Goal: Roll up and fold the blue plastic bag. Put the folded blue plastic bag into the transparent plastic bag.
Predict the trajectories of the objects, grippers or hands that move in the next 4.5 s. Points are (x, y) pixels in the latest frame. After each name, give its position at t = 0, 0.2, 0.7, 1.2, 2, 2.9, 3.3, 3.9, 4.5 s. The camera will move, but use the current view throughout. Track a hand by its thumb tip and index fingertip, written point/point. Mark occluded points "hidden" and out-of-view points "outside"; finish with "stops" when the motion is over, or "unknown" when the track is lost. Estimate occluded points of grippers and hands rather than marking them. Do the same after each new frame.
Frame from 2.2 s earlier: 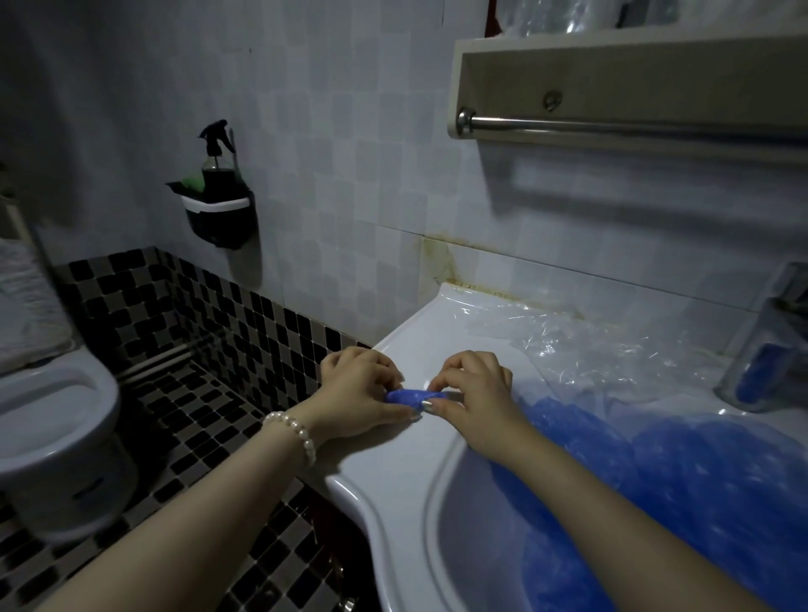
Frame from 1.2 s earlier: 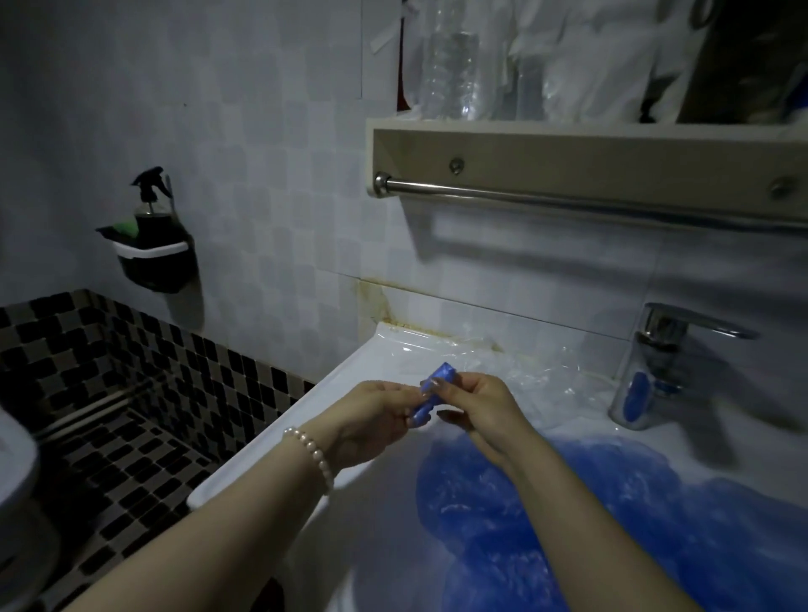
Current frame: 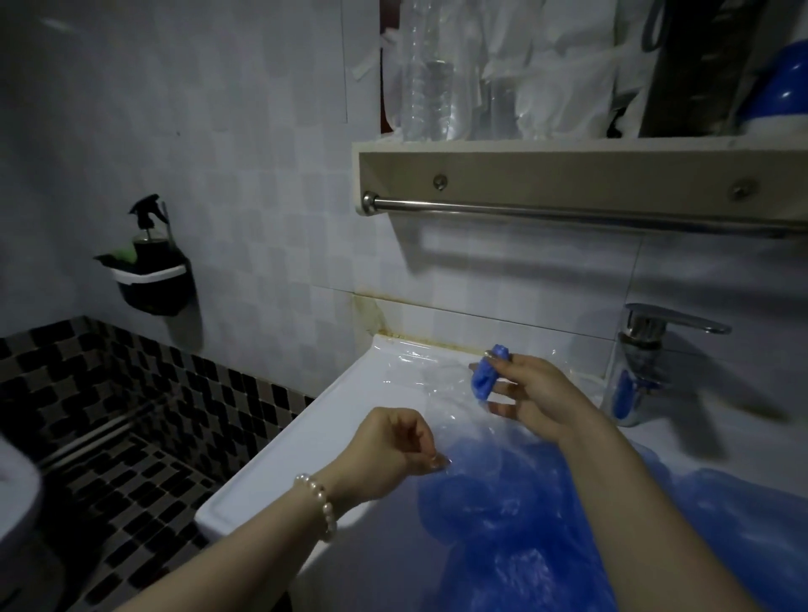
small rolled blue plastic bag: (489, 374) (475, 382) (418, 429) (399, 435) (393, 412) (429, 379) (403, 387) (399, 394) (348, 371)
small transparent plastic bag: (457, 423) (438, 425) (387, 431) (369, 429) (379, 414) (403, 377) (384, 376) (395, 394) (363, 409)
left hand: (441, 462)/(435, 458) (417, 467)/(404, 468) (358, 477)/(390, 413) (365, 495)/(407, 403) (392, 445)/(394, 379) (354, 345)/(336, 343) (356, 380)/(370, 370) (399, 397)/(390, 382) (364, 395)/(365, 383)
right hand: (484, 357)/(474, 368) (465, 365)/(448, 354) (410, 433)/(397, 434) (388, 440)/(372, 428) (376, 404)/(408, 401) (429, 374)/(438, 378) (405, 381)/(416, 381) (410, 403)/(403, 406) (380, 441)/(362, 424)

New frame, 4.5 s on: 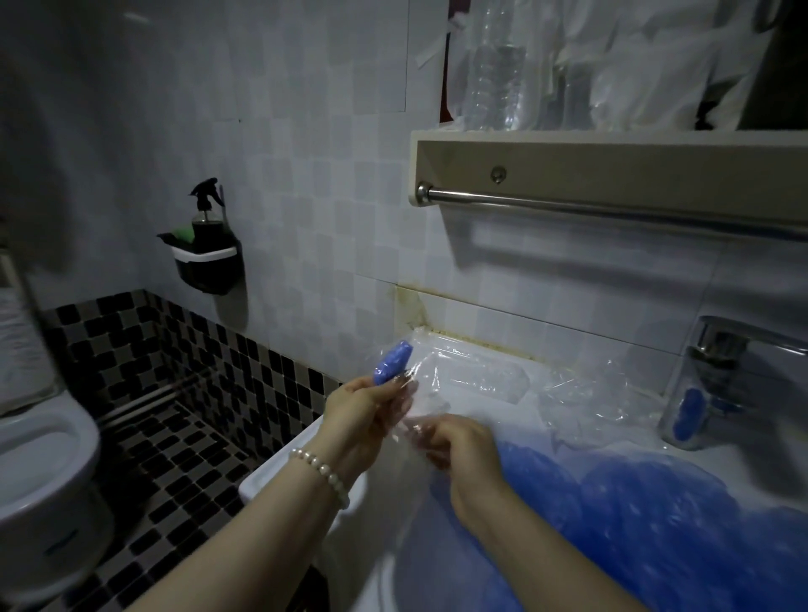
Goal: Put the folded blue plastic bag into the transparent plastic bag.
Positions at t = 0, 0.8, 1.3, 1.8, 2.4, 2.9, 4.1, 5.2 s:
small rolled blue plastic bag: (393, 362) (417, 394) (432, 410) (409, 412) (436, 435) (415, 415) (421, 394) (406, 400)
small transparent plastic bag: (407, 401) (408, 448) (421, 467) (404, 473) (434, 486) (411, 469) (427, 431) (400, 443)
loose blue plastic bag: (520, 490) (520, 490) (520, 490) (520, 490) (520, 490) (520, 490) (520, 490) (330, 380)
left hand: (407, 388)/(409, 376) (399, 410)/(406, 412) (415, 427)/(418, 431) (391, 399)/(393, 409) (424, 417)/(414, 428) (410, 444)/(408, 431) (435, 432)/(430, 429) (318, 405)/(328, 382)
right hand: (422, 436)/(405, 416) (419, 432)/(423, 421) (433, 406)/(431, 403) (465, 387)/(439, 403) (446, 404)/(433, 409) (423, 430)/(427, 439) (504, 409)/(505, 403) (429, 385)/(422, 376)

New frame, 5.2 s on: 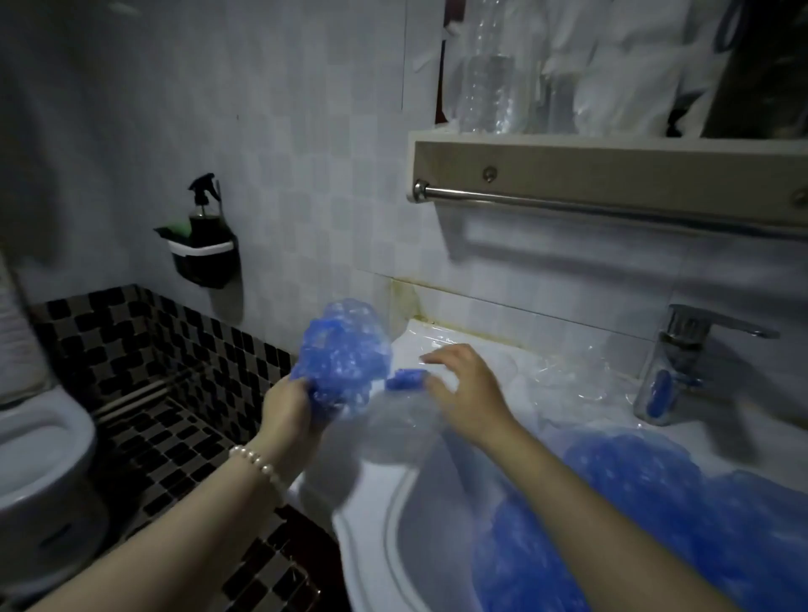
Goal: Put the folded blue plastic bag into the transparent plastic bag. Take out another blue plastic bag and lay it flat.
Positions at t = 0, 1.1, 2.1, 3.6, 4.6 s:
small rolled blue plastic bag: (407, 380) hidden hidden (442, 357) (442, 357)
small transparent plastic bag: (401, 419) hidden hidden (450, 373) (450, 373)
loose blue plastic bag: (343, 356) (449, 325) (401, 382) (385, 196) (373, 386)
left hand: (325, 387)/(334, 365) (427, 341)/(432, 338) (386, 353)/(387, 369) (346, 287)/(321, 239) (324, 437)/(322, 444)
right hand: (427, 368)/(420, 360) (513, 355)/(534, 303) (434, 310)/(382, 358) (449, 276)/(461, 245) (433, 436)/(424, 437)

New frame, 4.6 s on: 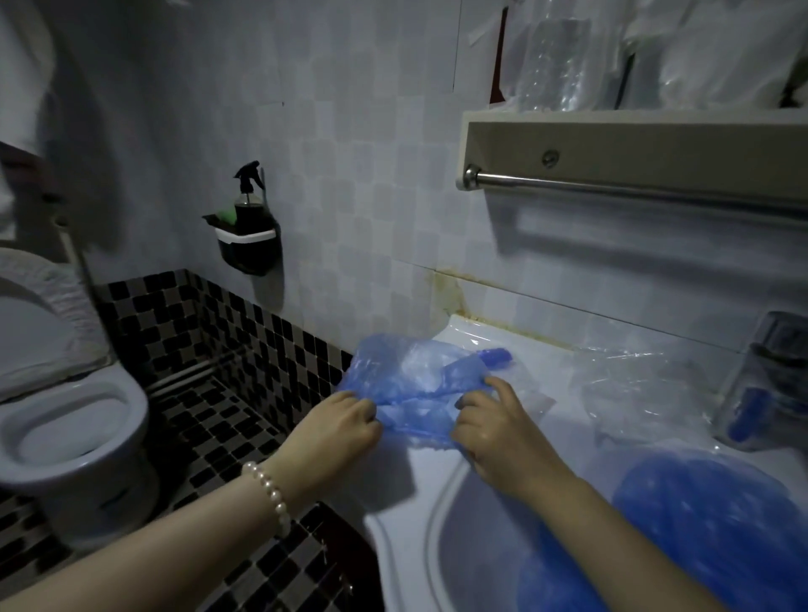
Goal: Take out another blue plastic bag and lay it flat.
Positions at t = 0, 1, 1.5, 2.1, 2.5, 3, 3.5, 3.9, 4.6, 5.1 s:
loose blue plastic bag: (417, 387) (407, 395) (405, 404) (403, 415) (429, 425) (424, 431) (416, 425) (420, 429) (400, 443) (404, 446)
left hand: (363, 437)/(361, 444) (346, 463)/(357, 442) (364, 444)/(369, 443) (378, 438)/(358, 455) (392, 395)/(394, 401) (415, 435)/(418, 437) (409, 442)/(405, 405) (418, 469)/(404, 400) (329, 418)/(354, 405) (369, 469)/(373, 453)
right hand: (478, 443)/(469, 444) (487, 438)/(467, 431) (489, 465)/(479, 452) (461, 458)/(471, 460) (476, 340)/(468, 336) (449, 388)/(438, 381) (399, 412)/(398, 374) (401, 422)/(420, 378) (389, 443)/(398, 388) (423, 460)/(418, 461)

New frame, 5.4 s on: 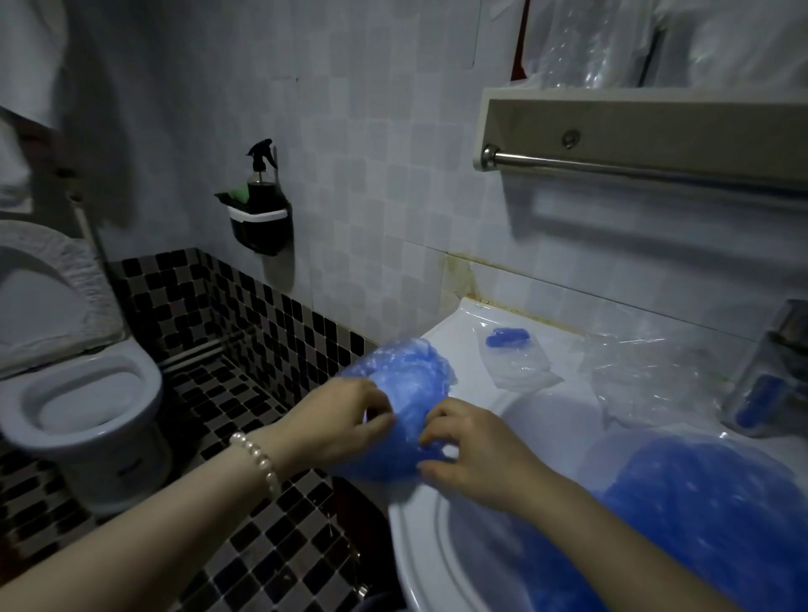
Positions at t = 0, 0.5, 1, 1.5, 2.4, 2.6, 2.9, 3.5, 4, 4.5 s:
loose blue plastic bag: (398, 410) (396, 410) (409, 428) (427, 393) (427, 410) (417, 417) (406, 433) (423, 406) (409, 409) (409, 410)
left hand: (403, 414)/(390, 421) (428, 456)/(426, 391) (383, 437)/(396, 425) (369, 381)/(370, 407) (370, 374)/(364, 385) (383, 361)/(374, 370) (433, 427)/(418, 408) (401, 424)/(401, 417) (408, 409)/(388, 427) (392, 404)/(377, 413)
right hand: (416, 462)/(415, 448) (500, 457)/(506, 457) (455, 458)/(426, 438) (482, 389)/(469, 397) (495, 385)/(502, 391) (489, 388)/(495, 391) (478, 389)/(485, 395) (455, 417)/(435, 371) (453, 405)/(473, 437) (436, 387)/(462, 419)

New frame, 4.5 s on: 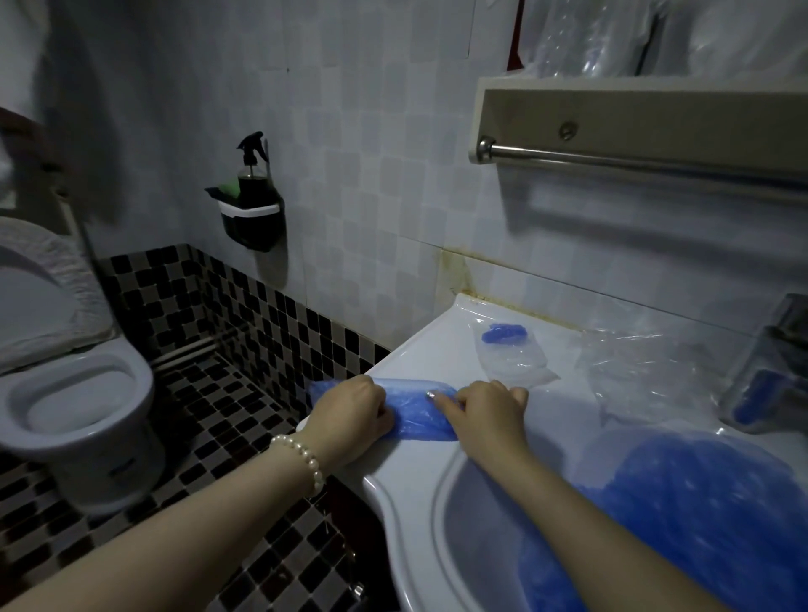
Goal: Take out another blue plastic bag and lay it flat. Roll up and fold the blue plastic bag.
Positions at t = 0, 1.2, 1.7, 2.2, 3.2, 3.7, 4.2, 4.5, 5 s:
loose blue plastic bag: (404, 409) (407, 417) (411, 423) (424, 457) (426, 404) (426, 404) (425, 413) (425, 413) (425, 403)
left hand: (386, 403)/(372, 412) (379, 413)/(396, 423) (364, 442)/(383, 441) (422, 420)/(440, 406) (447, 473)/(453, 396) (438, 490)/(453, 394) (438, 414)/(453, 396) (412, 455)/(452, 398) (424, 452)/(453, 406)
right hand: (431, 385)/(458, 418) (448, 407)/(432, 411) (471, 410)/(450, 406) (449, 400)/(431, 398) (451, 465)/(437, 437) (433, 466)/(409, 423) (423, 476)/(419, 439) (416, 481)/(424, 458) (433, 432)/(445, 460)

